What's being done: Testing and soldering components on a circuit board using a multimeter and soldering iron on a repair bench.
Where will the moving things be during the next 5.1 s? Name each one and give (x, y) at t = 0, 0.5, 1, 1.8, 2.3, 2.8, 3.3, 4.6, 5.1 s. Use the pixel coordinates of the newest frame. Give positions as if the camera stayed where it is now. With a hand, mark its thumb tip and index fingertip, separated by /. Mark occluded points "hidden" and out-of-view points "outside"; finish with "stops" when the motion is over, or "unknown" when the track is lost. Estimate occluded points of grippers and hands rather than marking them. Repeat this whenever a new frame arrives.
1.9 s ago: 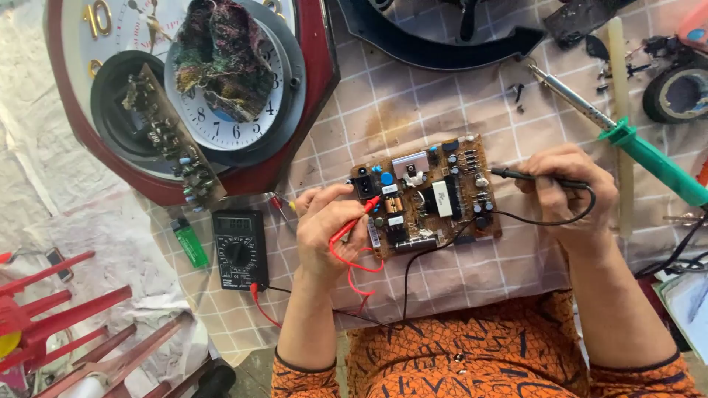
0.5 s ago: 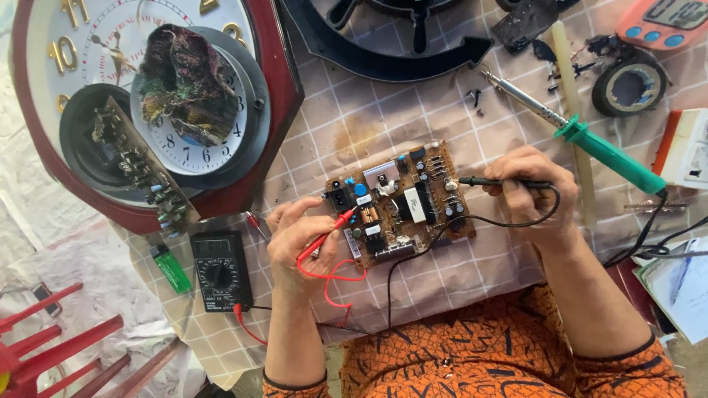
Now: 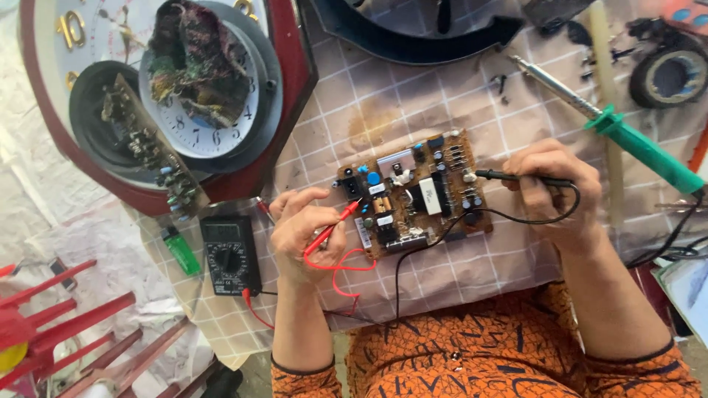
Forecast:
red multimeter probe: (331, 229) (333, 229) (334, 232) (336, 228) (336, 232) (336, 231) (338, 235) stops
left hand: (333, 217)/(335, 224) (339, 211)/(339, 224) (340, 218)/(339, 231) (342, 217)/(344, 227) (341, 222)/(344, 234) (344, 219)/(343, 232) (329, 226)/(344, 231) (355, 226)/(352, 235) (347, 226)/(353, 237)

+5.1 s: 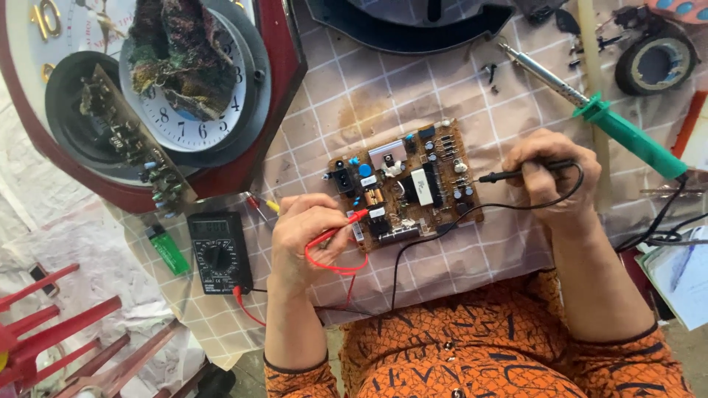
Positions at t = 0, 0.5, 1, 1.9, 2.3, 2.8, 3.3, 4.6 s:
red multimeter probe: (336, 229) (336, 231) (330, 227) (327, 223) (329, 225) (333, 223) (335, 223) (317, 228)
black multimeter probe: (525, 171) (524, 175) (516, 170) (514, 168) (509, 162) (503, 169) (512, 172) (513, 167)
left hand: (340, 218)/(346, 229) (351, 228)/(349, 228) (345, 217)/(337, 223) (336, 212)/(336, 220) (333, 215)/(337, 228) (343, 227)/(343, 215) (344, 220)/(343, 216) (319, 218)/(321, 224)
right hand: (525, 160)/(512, 164) (521, 163)/(511, 170) (512, 158)/(508, 165) (514, 164)/(506, 161) (510, 158)/(503, 162) (512, 165)/(501, 167) (504, 171)/(501, 173) (514, 162)/(509, 164)

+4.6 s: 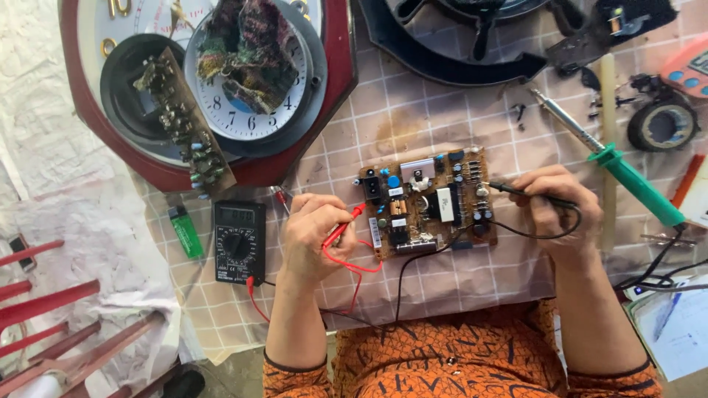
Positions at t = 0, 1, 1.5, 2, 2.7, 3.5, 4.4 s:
red multimeter probe: (344, 226) (339, 226) (333, 214) (341, 221) (347, 215) (346, 218) (352, 219)
black multimeter probe: (531, 195) (545, 195) (552, 198) (542, 197) (543, 189) (541, 187) (534, 189)
left hand: (346, 218)/(349, 222) (344, 224)/(345, 223) (333, 216)/(335, 217) (349, 214)/(352, 212) (358, 205)/(358, 207) (358, 209)/(357, 209) (369, 219)/(365, 213)
right hand: (533, 190)/(528, 192) (544, 203)/(523, 189) (553, 201)/(544, 192) (540, 201)/(528, 192) (546, 192)/(544, 181) (544, 181)/(539, 183) (536, 184)/(533, 184)

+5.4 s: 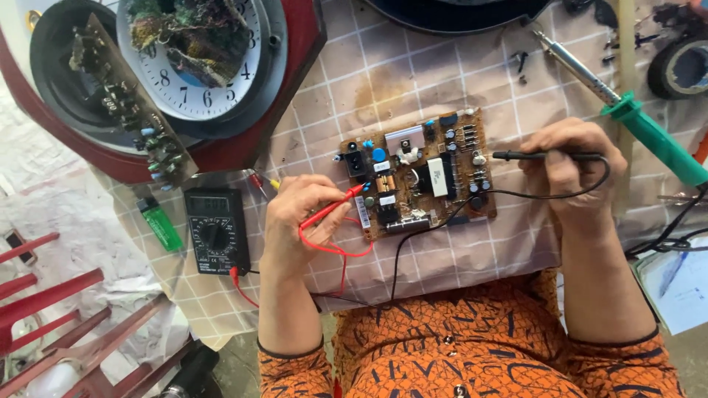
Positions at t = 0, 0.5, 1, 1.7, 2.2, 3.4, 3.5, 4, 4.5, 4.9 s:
red multimeter probe: (332, 207) (329, 206) (338, 210) (335, 210) (341, 214) (347, 214) (345, 217) (345, 222) (349, 225) (353, 221)
black multimeter probe: (544, 156) (542, 157) (538, 167) (535, 164) (539, 167) (533, 167) (536, 168) (548, 171) (543, 176) (533, 181)
left hand: (348, 201)/(344, 197) (348, 202)/(342, 200) (353, 202)/(350, 203) (351, 200)/(347, 202) (359, 211)/(358, 208) (365, 208)/(362, 208) (362, 212)/(359, 211) (363, 211)/(358, 221) (369, 221)/(369, 219) (372, 218)/(371, 218)
right hand: (550, 146)/(547, 145) (549, 147)/(541, 148) (543, 162)/(536, 157) (535, 157)/(526, 157) (537, 154)/(530, 159) (537, 157)/(528, 154) (537, 156)/(531, 155) (547, 157)/(537, 160) (530, 161)/(521, 171) (521, 172)/(516, 179)

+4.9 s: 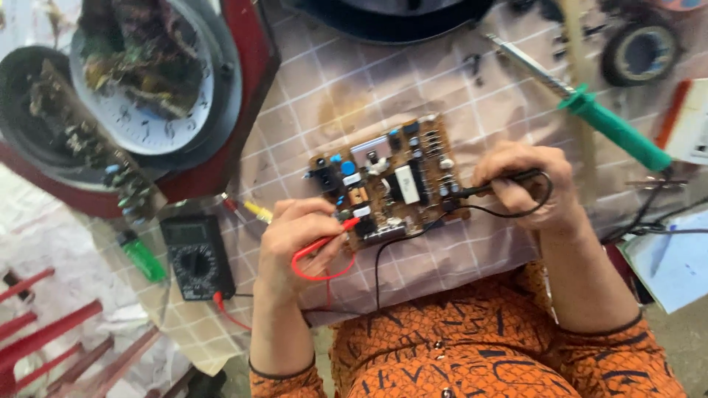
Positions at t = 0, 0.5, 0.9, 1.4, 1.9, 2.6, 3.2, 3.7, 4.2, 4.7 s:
red multimeter probe: (327, 239) (321, 239) (312, 241) (317, 239) (312, 237) (322, 235) (318, 237) (317, 233) (317, 235) (309, 228)
black multimeter probe: (499, 184) (504, 181) (520, 173) (505, 171) (504, 169) (514, 165) (519, 166) (510, 170) (503, 178) (522, 157)
left hand: (347, 234)/(345, 234) (336, 226)/(332, 238) (330, 226)/(325, 238) (331, 224)/(327, 238) (331, 226)/(327, 231) (339, 225)/(335, 232) (329, 226)/(330, 237) (332, 221)/(331, 227) (337, 231)/(335, 226) (325, 221)/(322, 218)
right hand: (486, 176)/(482, 183) (503, 179)/(495, 171) (522, 164)/(519, 160) (500, 160)/(493, 162) (507, 156)/(499, 156) (514, 152)/(510, 156) (521, 153)/(508, 156) (507, 163)/(499, 160) (502, 176)/(494, 167) (528, 150)/(529, 145)

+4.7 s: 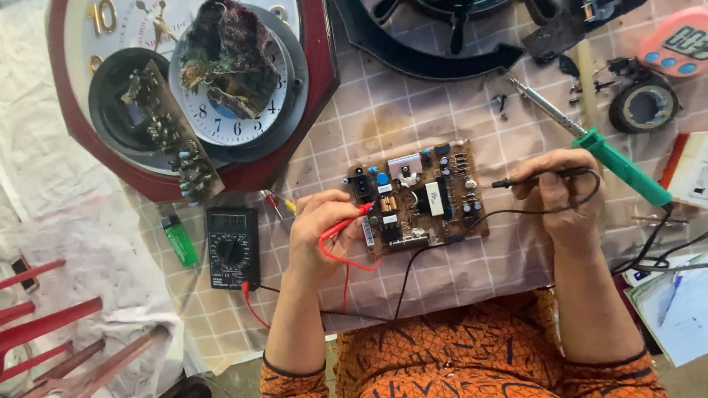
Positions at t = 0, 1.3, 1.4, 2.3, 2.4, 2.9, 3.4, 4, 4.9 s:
black multimeter probe: (539, 177) (508, 174) (510, 174) (518, 174) (510, 175) (517, 173) stops
left hand: (361, 217)/(358, 215) (362, 210)/(360, 208) (358, 210)/(357, 207) (358, 217)/(355, 217) (364, 218)/(360, 216) (357, 220)/(355, 221) (370, 220)/(367, 226) (355, 215)/(355, 224) (360, 221)/(364, 229)
right hand: (545, 170)/(545, 168) (510, 175)/(506, 173) (512, 172)/(511, 170) (516, 168)/(516, 172) (509, 172)/(511, 176) (519, 172)/(518, 171) (519, 173)/(517, 172) (523, 171)/(524, 169) (522, 175)/(519, 172)

